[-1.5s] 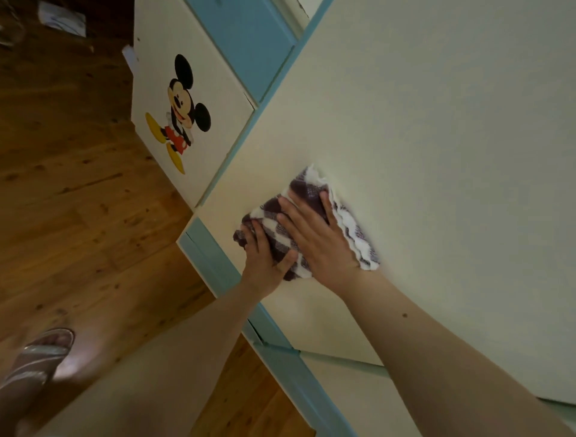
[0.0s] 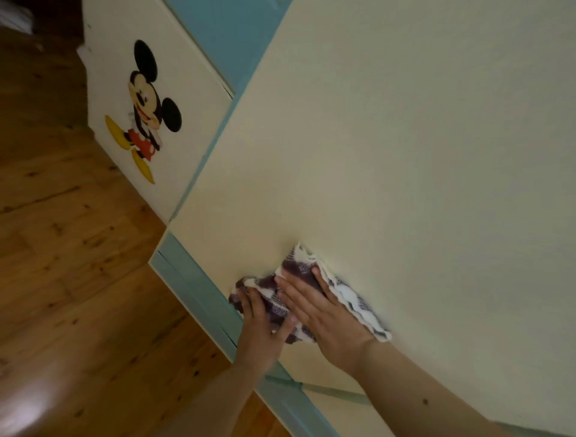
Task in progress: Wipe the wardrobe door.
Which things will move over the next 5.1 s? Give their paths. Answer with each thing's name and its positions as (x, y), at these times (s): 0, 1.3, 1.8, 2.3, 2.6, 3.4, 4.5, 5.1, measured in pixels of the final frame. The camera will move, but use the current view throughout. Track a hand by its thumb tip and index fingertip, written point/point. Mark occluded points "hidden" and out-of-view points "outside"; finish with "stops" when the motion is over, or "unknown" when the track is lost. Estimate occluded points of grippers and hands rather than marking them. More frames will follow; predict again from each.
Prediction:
purple and white checkered cloth: (301, 298) (245, 245) (290, 315) (317, 355) (330, 365) (384, 382) outside outside
left hand: (294, 310)/(250, 280) (241, 269)/(202, 239) (295, 341)/(249, 302) (326, 377)/(276, 338) (339, 388)/(288, 348) (374, 391)/(320, 352) outside/(443, 348) outside/(512, 335)
right hand: (312, 319)/(278, 295) (246, 282)/(212, 245) (295, 346)/(265, 315) (324, 387)/(292, 361) (333, 397)/(302, 370) (404, 415)/(370, 381) outside outside

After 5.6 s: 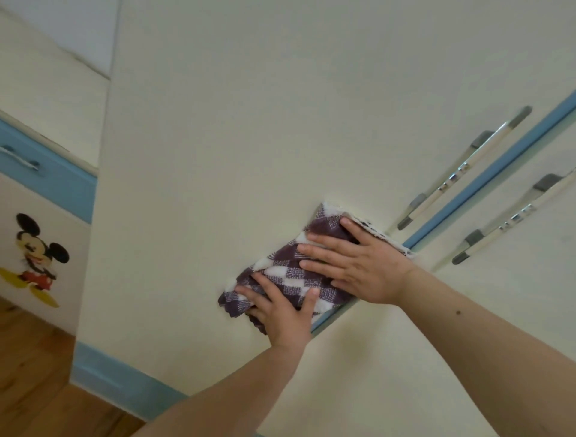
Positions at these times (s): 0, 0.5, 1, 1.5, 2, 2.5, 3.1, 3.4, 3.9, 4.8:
purple and white checkered cloth: (304, 268) (296, 236) (280, 139) outside outside outside outside outside outside outside
left hand: (316, 284)/(253, 272) (303, 247)/(241, 224) (288, 158)/(224, 105) (384, 17)/outside outside outside outside unknown
right hand: (327, 274)/(301, 249) (319, 244)/(294, 218) (308, 150)/(289, 113) (389, 38)/outside outside outside outside outside outside unknown

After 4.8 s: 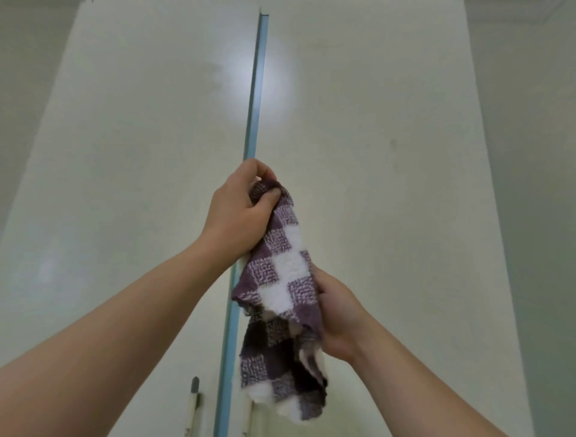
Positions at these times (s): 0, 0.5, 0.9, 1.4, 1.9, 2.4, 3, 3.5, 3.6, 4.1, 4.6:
purple and white checkered cloth: (282, 302) (284, 268) (317, 272) (310, 241) (304, 238) (308, 234) (313, 206) (317, 153) (316, 140) (316, 95) (320, 92)
left hand: (276, 186)/(277, 184) (267, 176)/(263, 174) (266, 226)/(265, 220) (257, 202)/(266, 196) (256, 209)/(266, 214) (293, 214)/(284, 185) (311, 197)/(293, 162) (315, 144)/(297, 112) (315, 133)/(297, 101) (316, 87)/(302, 61) (318, 85)/(302, 59)
right hand: (289, 264)/(256, 267) (295, 261)/(282, 256) (354, 233)/(360, 220) (381, 226)/(352, 219) (359, 214)/(346, 202) (345, 221)/(354, 206) (318, 199)/(333, 169) (322, 145)/(337, 118) (321, 133)/(335, 107) (321, 90)/(337, 68) (328, 86)/(344, 63)

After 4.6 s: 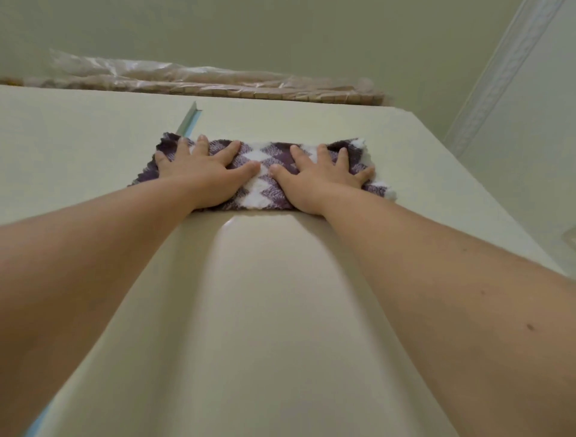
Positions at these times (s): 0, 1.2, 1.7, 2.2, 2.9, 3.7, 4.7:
purple and white checkered cloth: (264, 176) (379, 193) (314, 177) (263, 166) (334, 168) (400, 226) (303, 272)
left hand: (259, 163)/(238, 138) (379, 180)/(350, 151) (305, 165)/(284, 137) (248, 159)/(223, 134) (327, 161)/(299, 136) (395, 220)/(358, 178) (277, 263)/(254, 204)
right hand: (274, 163)/(294, 144) (392, 181)/(407, 161) (330, 164)/(345, 148) (278, 154)/(282, 136) (353, 158)/(360, 139) (425, 215)/(431, 187) (332, 260)/(351, 218)

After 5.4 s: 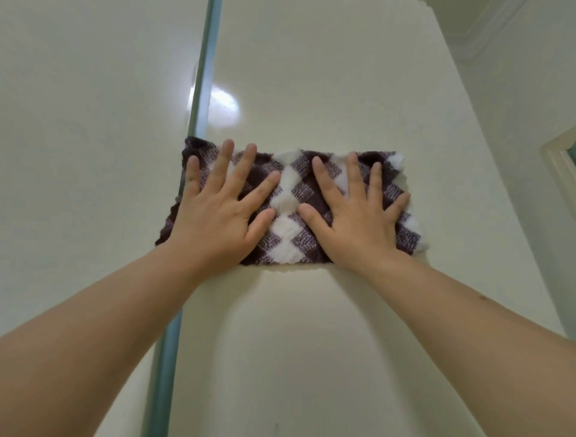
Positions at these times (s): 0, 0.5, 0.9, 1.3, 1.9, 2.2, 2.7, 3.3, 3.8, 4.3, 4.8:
purple and white checkered cloth: (291, 207) (302, 273) (302, 298) (303, 328) (307, 406) (313, 334) (326, 208) (341, 172) (354, 179) (434, 250) (482, 403)
left hand: (274, 207)/(276, 161) (282, 273)/(285, 236) (281, 299)/(283, 255) (283, 325)/(282, 281) (286, 407)/(286, 346) (292, 336)/(289, 286) (317, 206)/(318, 169) (339, 168)/(340, 134) (350, 176)/(348, 141) (432, 253)/(418, 209) (472, 410)/(446, 349)
right hand: (301, 203)/(314, 156) (316, 272)/(320, 224) (322, 289)/(326, 252) (326, 316)/(328, 274) (330, 399)/(334, 341) (329, 328)/(338, 276) (345, 210)/(352, 171) (365, 174)/(372, 141) (376, 181)/(379, 146) (450, 250)/(451, 207) (498, 409)/(488, 346)

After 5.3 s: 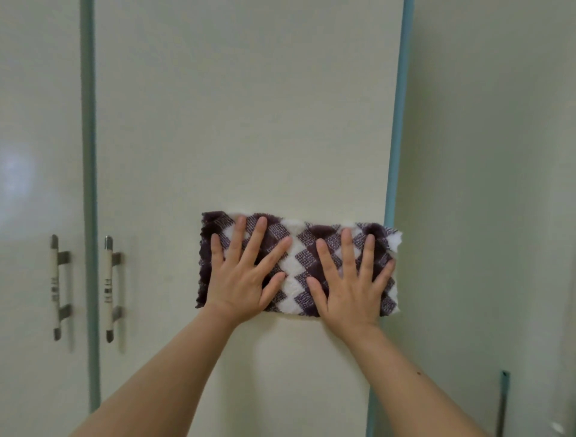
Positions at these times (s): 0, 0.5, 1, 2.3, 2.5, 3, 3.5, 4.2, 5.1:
purple and white checkered cloth: (298, 267) (291, 181) (301, 68) (292, 231) (289, 242) (267, 249) (202, 264) (213, 294) (336, 337)
left hand: (283, 267)/(284, 232) (273, 190)/(273, 152) (287, 73)/(291, 30) (276, 240)/(266, 199) (272, 254)/(263, 214) (245, 245)/(227, 214) (181, 269)/(158, 238) (203, 314)/(171, 290) (329, 369)/(288, 362)
right hand: (312, 271)/(325, 233) (302, 189)/(314, 150) (317, 75)/(329, 26) (305, 236)/(319, 197) (301, 247)/(312, 207) (266, 230)/(289, 195) (190, 251)/(193, 215) (207, 292)/(193, 259) (322, 344)/(297, 317)

